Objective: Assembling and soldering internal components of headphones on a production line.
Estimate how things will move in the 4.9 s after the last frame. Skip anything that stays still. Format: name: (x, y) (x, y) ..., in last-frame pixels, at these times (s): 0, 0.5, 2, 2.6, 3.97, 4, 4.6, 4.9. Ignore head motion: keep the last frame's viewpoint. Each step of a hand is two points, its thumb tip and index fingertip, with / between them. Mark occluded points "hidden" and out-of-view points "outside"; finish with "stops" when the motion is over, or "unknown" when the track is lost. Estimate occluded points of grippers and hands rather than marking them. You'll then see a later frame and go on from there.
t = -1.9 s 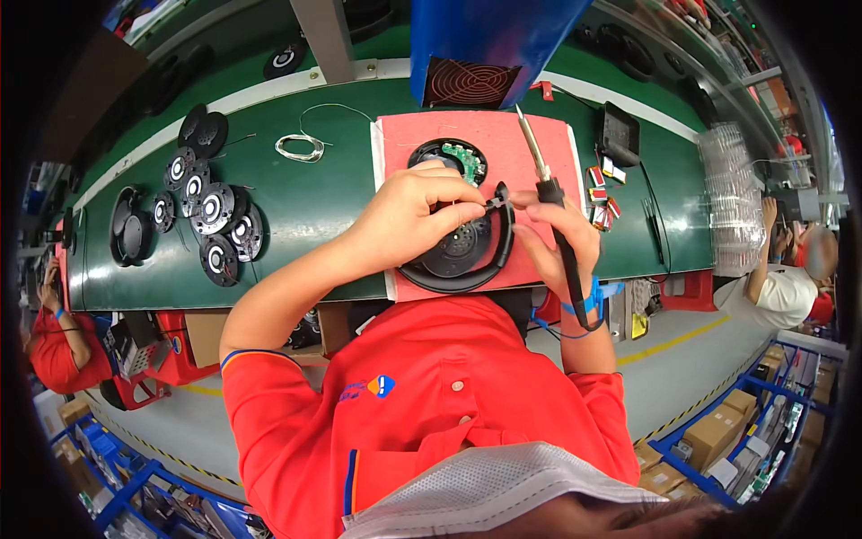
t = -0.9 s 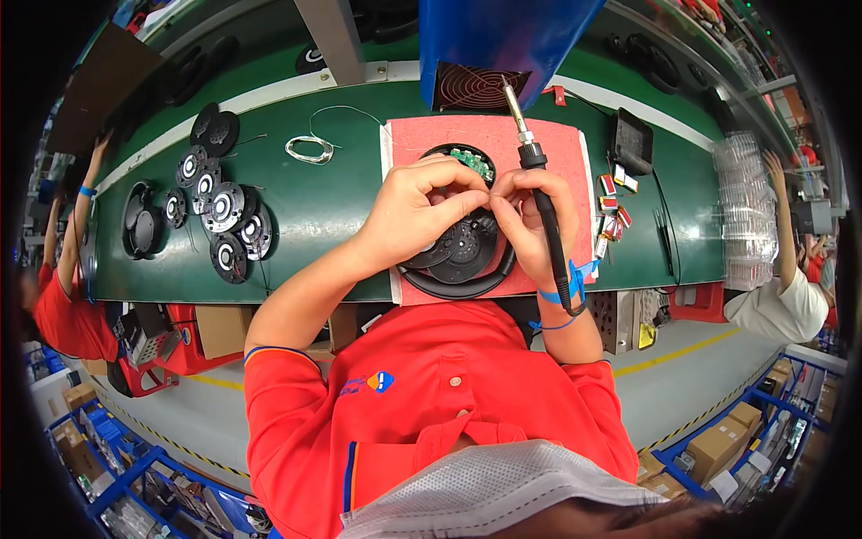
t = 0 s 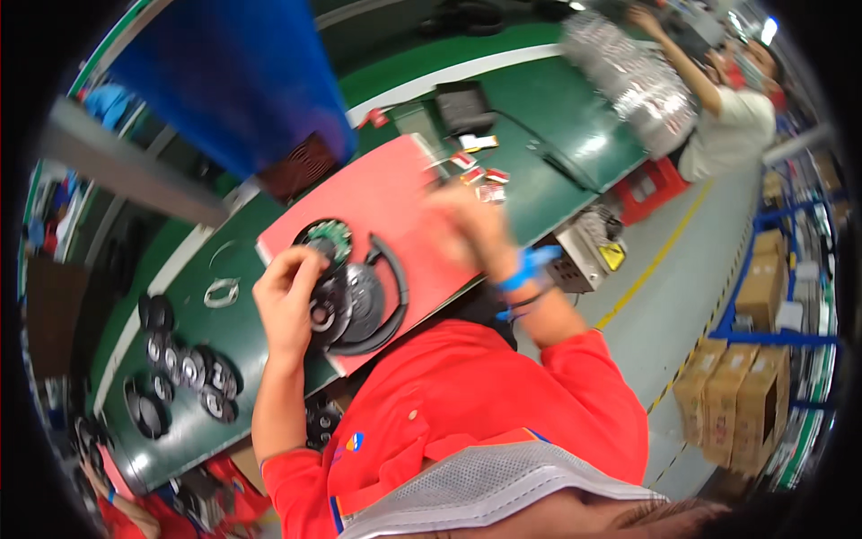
soldering iron: (451, 195) (564, 154) (363, 236) (559, 148) (359, 224) stops
black tweezers: (563, 166) (542, 159) (326, 281) (529, 158) (508, 187) stops
left hand: (313, 259)/(318, 259) (317, 252)/(327, 252) (334, 258)/(340, 255) (306, 249)/(312, 247) (324, 262)/(323, 256) stops
right hand: (432, 222)/(428, 211) (555, 165)/(553, 150) (350, 268)/(349, 262) (544, 155)/(547, 143) (341, 258)/(335, 236) stops

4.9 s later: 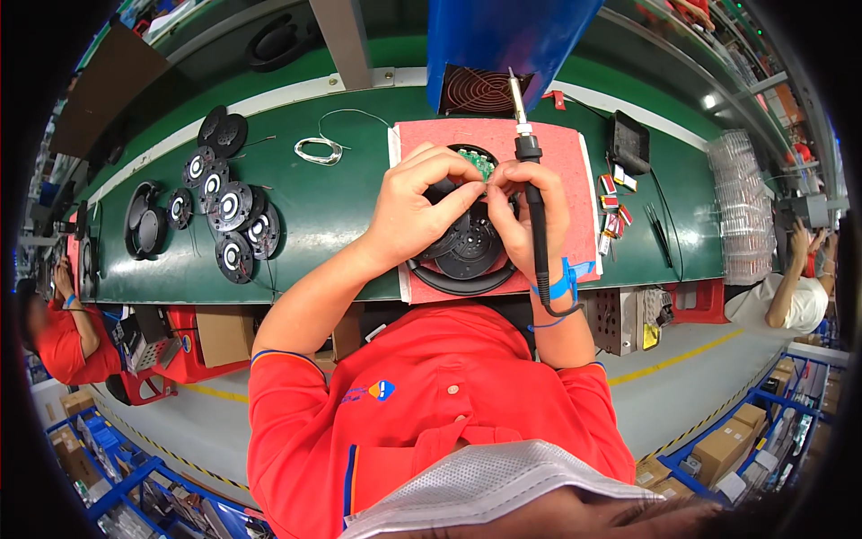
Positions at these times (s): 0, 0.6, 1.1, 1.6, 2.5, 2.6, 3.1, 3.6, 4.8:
soldering iron: (531, 172) (674, 233) (581, 201) (541, 186) (544, 184) (545, 184) (527, 184) (530, 194) (526, 174)
black tweezers: (660, 236) (657, 221) (538, 192) (495, 180) (496, 181) (497, 180) (489, 181) (487, 176) (664, 212)
left hand: (475, 188)/(476, 181) (464, 170)/(472, 171) (461, 168)/(470, 172) (465, 169)/(475, 169) (463, 167)/(473, 168) (464, 170)/(470, 167) (469, 184)/(470, 180) (470, 187)/(474, 183) (471, 191)/(470, 183)
right hand: (491, 193)/(507, 170) (663, 234)/(673, 222) (556, 207)/(562, 199) (516, 194)/(522, 181) (521, 193)/(524, 181) (520, 193)/(525, 181) (497, 197)/(504, 179) (498, 204)/(511, 188) (487, 189)/(502, 171)

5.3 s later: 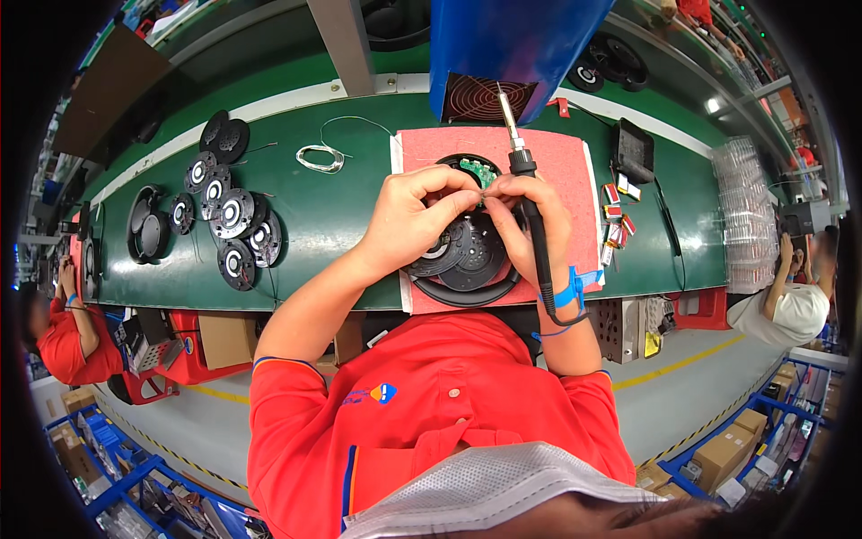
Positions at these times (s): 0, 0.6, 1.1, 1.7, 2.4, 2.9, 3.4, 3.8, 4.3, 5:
soldering iron: (528, 186) (526, 184) (520, 186) (589, 206) (562, 221) stops
left hand: (472, 199)/(476, 193) (476, 200)/(474, 193) (475, 196)/(475, 191) (473, 173)/(468, 173) (469, 182)/(466, 181) stops
right hand: (490, 202)/(502, 183) (491, 202)/(504, 186) (490, 201)/(498, 185) (587, 228)/(581, 193) (559, 206)/(546, 210) (550, 208)/(540, 209) stops

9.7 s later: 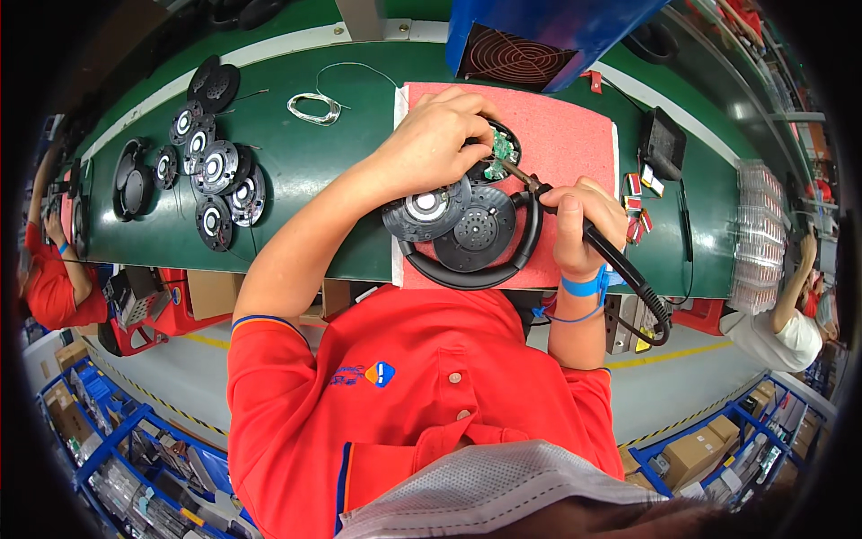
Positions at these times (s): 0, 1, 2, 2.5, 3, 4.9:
soldering iron: (570, 214) (571, 215) (571, 218) (571, 219) (568, 222) (729, 208)
black headphones with exposed circuit board: (473, 218) (473, 218) (473, 218) (473, 218) (473, 218) (442, 196)
round speaker driver plate: (426, 203) (426, 204) (431, 207) (432, 206) (432, 209) (390, 185)
black headphones: hidden (700, 73) (700, 73) (700, 73) (700, 73) (732, 177)
left hand: (483, 150)/(482, 144) (482, 149)/(480, 146) (488, 152)/(484, 147) (482, 152)/(479, 147) (484, 154)/(479, 150) (371, 216)/(371, 157)
right hand: (564, 194)/(553, 196) (562, 192)/(549, 194) (560, 194)/(550, 200) (556, 193)/(549, 201) (552, 195)/(545, 203) (725, 201)/(729, 187)

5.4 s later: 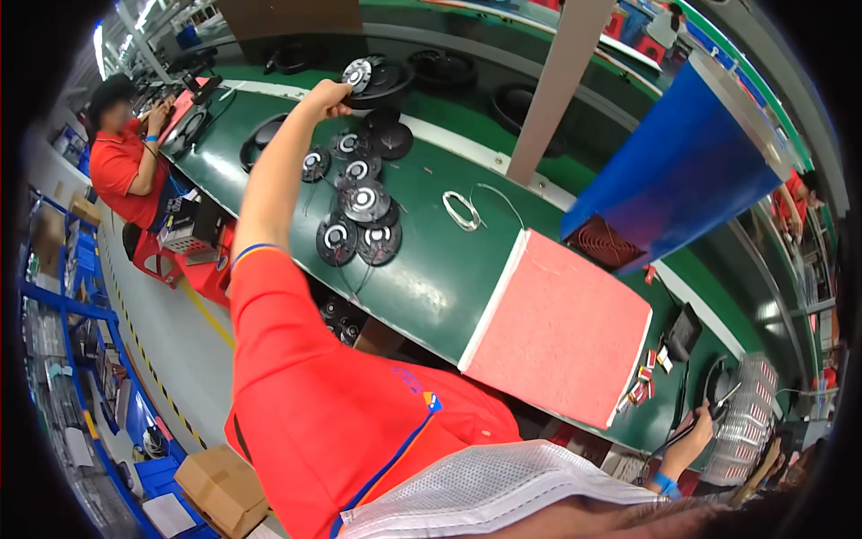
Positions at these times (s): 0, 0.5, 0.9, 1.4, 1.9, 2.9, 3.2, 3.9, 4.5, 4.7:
soldering iron: (703, 415) (665, 394) (638, 387) (626, 368) (612, 338) (592, 311) (618, 316) (614, 317) (600, 312) (610, 314)
black headphones with exposed circuit board: (377, 84) (353, 70) hidden hidden hidden hidden hidden hidden hidden hidden
black headphones with exposed circuit board: (523, 115) (526, 105) (435, 84) (530, 352) (537, 346) (530, 338) (535, 343) stops
round speaker driver plate: (380, 240) (380, 240) (380, 240) (380, 240) (380, 240) (474, 293) (511, 328) stops
left hand: (352, 92)/(350, 100) (500, 130)/(514, 122) (387, 44)/(378, 30) (516, 314)/(518, 292) (546, 310)/(547, 298) (516, 281)/(513, 282) (557, 320)/(551, 319) (563, 311)/(567, 308) stops
right hand: (693, 417)/(702, 408) (646, 395)/(652, 391) (618, 387)/(624, 388) (601, 367)/(607, 363) (601, 355)/(601, 319) (561, 322)/(572, 304) (579, 316)/(604, 302) (573, 319)/(601, 303) stops

